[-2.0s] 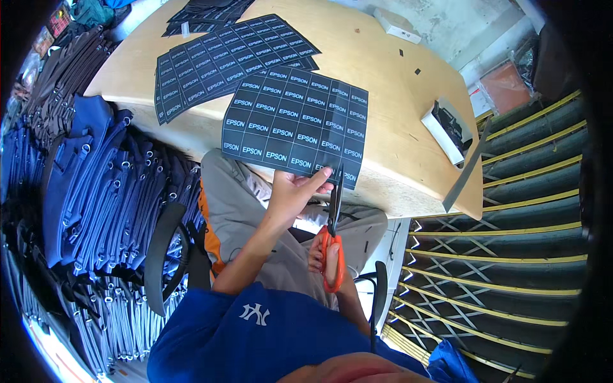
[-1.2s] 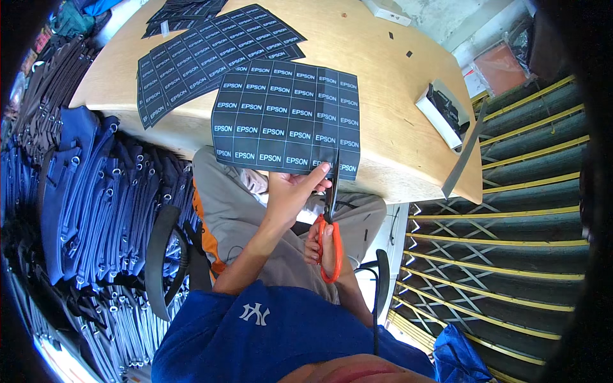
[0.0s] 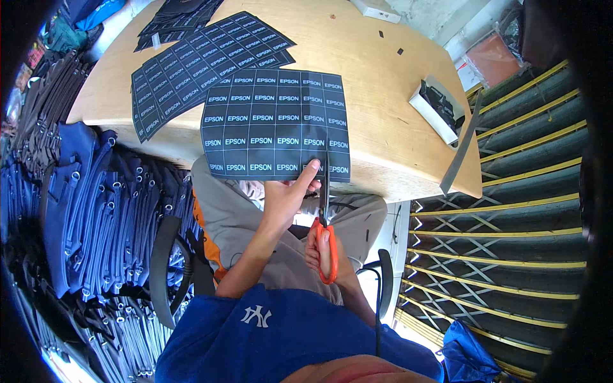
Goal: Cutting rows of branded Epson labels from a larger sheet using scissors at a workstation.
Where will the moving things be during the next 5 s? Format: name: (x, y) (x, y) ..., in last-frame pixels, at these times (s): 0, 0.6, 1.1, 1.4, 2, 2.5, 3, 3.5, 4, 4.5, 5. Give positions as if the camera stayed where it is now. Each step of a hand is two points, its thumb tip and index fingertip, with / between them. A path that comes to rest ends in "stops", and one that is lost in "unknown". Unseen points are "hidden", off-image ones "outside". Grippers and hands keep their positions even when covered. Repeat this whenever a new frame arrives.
black Epson label sheet: (276, 124) (276, 126) (278, 126) (270, 127) (278, 135) (279, 141) (281, 137) (286, 138) stops
left hand: (316, 164)/(312, 164) (315, 167)/(312, 167) (317, 168)/(313, 167) (311, 160)/(308, 158) (318, 173)/(313, 166) (318, 178)/(314, 171) (316, 177)/(309, 168) (309, 176)/(302, 164) (311, 183)/(304, 171) (308, 185)/(304, 176) (306, 180)/(302, 168)

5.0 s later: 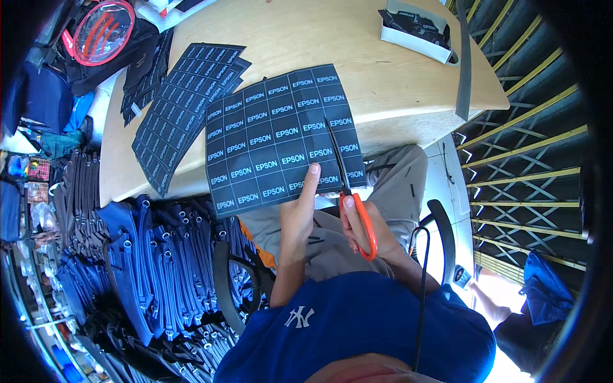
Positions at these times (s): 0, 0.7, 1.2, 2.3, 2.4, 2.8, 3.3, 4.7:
orange-handled scissors: (347, 191) (348, 192) (350, 192) (354, 184) (354, 182) (357, 179) (375, 209) (380, 222)
black Epson label sheet: (280, 139) (284, 141) (283, 144) (287, 131) (289, 128) (289, 130) (297, 146) (300, 165)
left hand: (313, 166)/(308, 156) (311, 167)/(303, 157) (312, 169)/(299, 156) (331, 108)/(307, 60) (332, 108)/(311, 59) (329, 100)/(315, 70) (322, 94)/(319, 85) (326, 95)/(310, 105)
right hand: (349, 199)/(351, 231) (349, 199)/(340, 222) (348, 194)/(344, 226) (346, 194)/(354, 216) (347, 192)/(355, 215) (349, 189)/(355, 214) (354, 196)/(352, 207) (356, 220)/(352, 212)

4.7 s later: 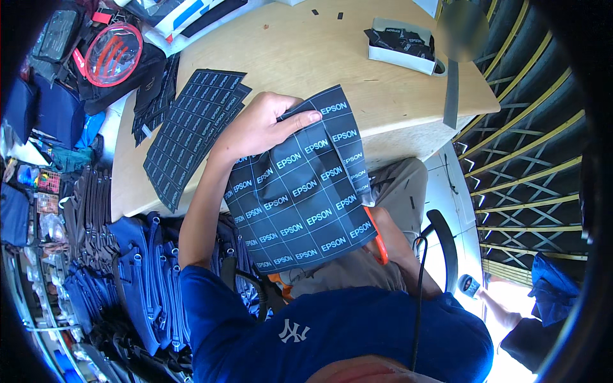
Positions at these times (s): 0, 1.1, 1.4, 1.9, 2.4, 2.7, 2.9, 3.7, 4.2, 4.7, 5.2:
orange-handled scissors: (376, 233) (379, 251) (375, 229) (373, 227) (379, 252) (381, 255) (382, 254) (331, 136) (328, 132) (333, 118) (317, 62)
black Epson label sheet: (297, 182) (296, 179) (295, 182) (294, 182) (298, 183) (303, 183) (309, 178) (325, 179) (323, 177) (327, 170) (310, 110)
left hand: (317, 117)/(305, 127) (315, 111)/(298, 138) (320, 115)/(301, 141) (316, 110)/(292, 140) (317, 120)/(301, 142) (317, 133)/(310, 136) (314, 139)/(291, 149) (326, 146)/(307, 155) (322, 145)/(312, 150) (330, 135)/(318, 141) (312, 74)/(320, 72)
right hand: (352, 232)/(350, 224) (345, 234)/(336, 206) (344, 234)/(337, 209) (347, 227)/(347, 221) (343, 232)/(339, 208) (344, 236)/(338, 208) (345, 235)/(342, 203) (345, 226)/(344, 210) (347, 211)/(357, 208) (347, 202)/(349, 192) (338, 129)/(344, 151)

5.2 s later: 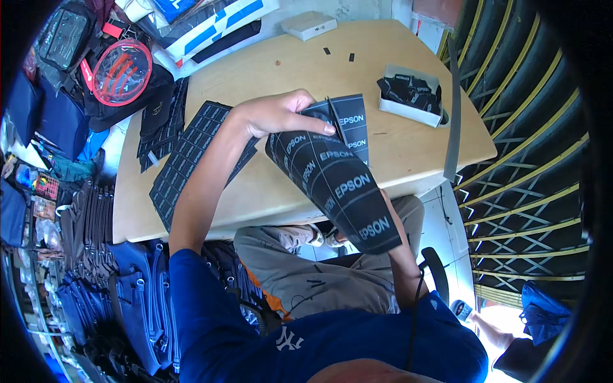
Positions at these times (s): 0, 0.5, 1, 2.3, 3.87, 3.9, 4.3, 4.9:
orange-handled scissors: (335, 120) (358, 129) (371, 157) (369, 183) (355, 267) stops
black Epson label sheet: (326, 168) (292, 134) (239, 182) (280, 202) (286, 200) stops
left hand: (331, 134)/(336, 129) (285, 98)/(285, 97) (225, 152)/(220, 168) (308, 231)/(319, 233) (324, 236)/(321, 230) stops
right hand: (352, 190)/(354, 207) (356, 133)/(347, 161) (388, 192)/(348, 179) (336, 197)/(349, 198) (355, 285)/(351, 288) (355, 285)/(351, 288) (356, 280)/(352, 287) (357, 278)/(351, 286)

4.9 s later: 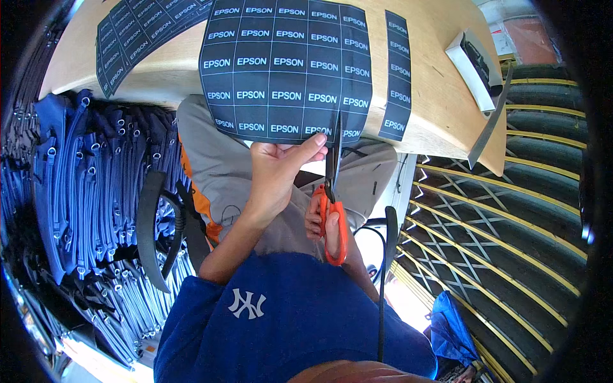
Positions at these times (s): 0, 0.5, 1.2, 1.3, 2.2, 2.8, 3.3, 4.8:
orange-handled scissors: (330, 193) (331, 193) (329, 191) (328, 191) (326, 191) (327, 190) (322, 186) (316, 179)
black Epson label sheet: (286, 71) (286, 71) (284, 71) (285, 71) (282, 71) (285, 70) (294, 70) (300, 67)
left hand: (318, 140)/(317, 129) (318, 140)/(317, 130) (318, 139)/(317, 129) (317, 139)/(317, 130) (319, 137)/(319, 133) (319, 138)/(321, 136) (315, 139)/(315, 136) (313, 143)/(315, 142)
right hand: (334, 212)/(312, 215) (335, 210)/(312, 215) (327, 201)/(315, 218) (324, 202)/(315, 219) (324, 214)/(313, 214) (328, 216)/(309, 212) (316, 205)/(307, 208) (304, 189)/(298, 206)

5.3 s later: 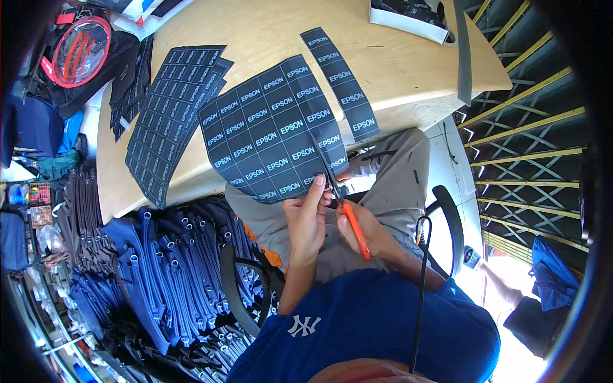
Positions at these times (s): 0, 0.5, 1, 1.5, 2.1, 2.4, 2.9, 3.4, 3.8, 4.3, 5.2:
black Epson label sheet: (273, 129) (274, 135) (278, 130) (271, 138) (269, 139) (273, 140) (278, 143) (279, 145) (280, 146) stops
left hand: (319, 181)/(319, 177) (323, 186)/(321, 182) (301, 181)/(301, 169) (312, 184)/(300, 167) (306, 182)/(294, 166) (302, 180)/(286, 164) (313, 186)/(297, 169) (309, 189)/(298, 172) (312, 190)/(301, 174) unknown
right hand: (336, 219)/(341, 222) (335, 209)/(336, 216) (334, 213)/(339, 222) (334, 212)/(338, 224) (334, 211)/(343, 227) (336, 212)/(344, 230) (341, 217)/(344, 228) (339, 218)/(342, 228) (341, 211)/(347, 232) (344, 205)/(349, 236) (340, 213)/(340, 227)

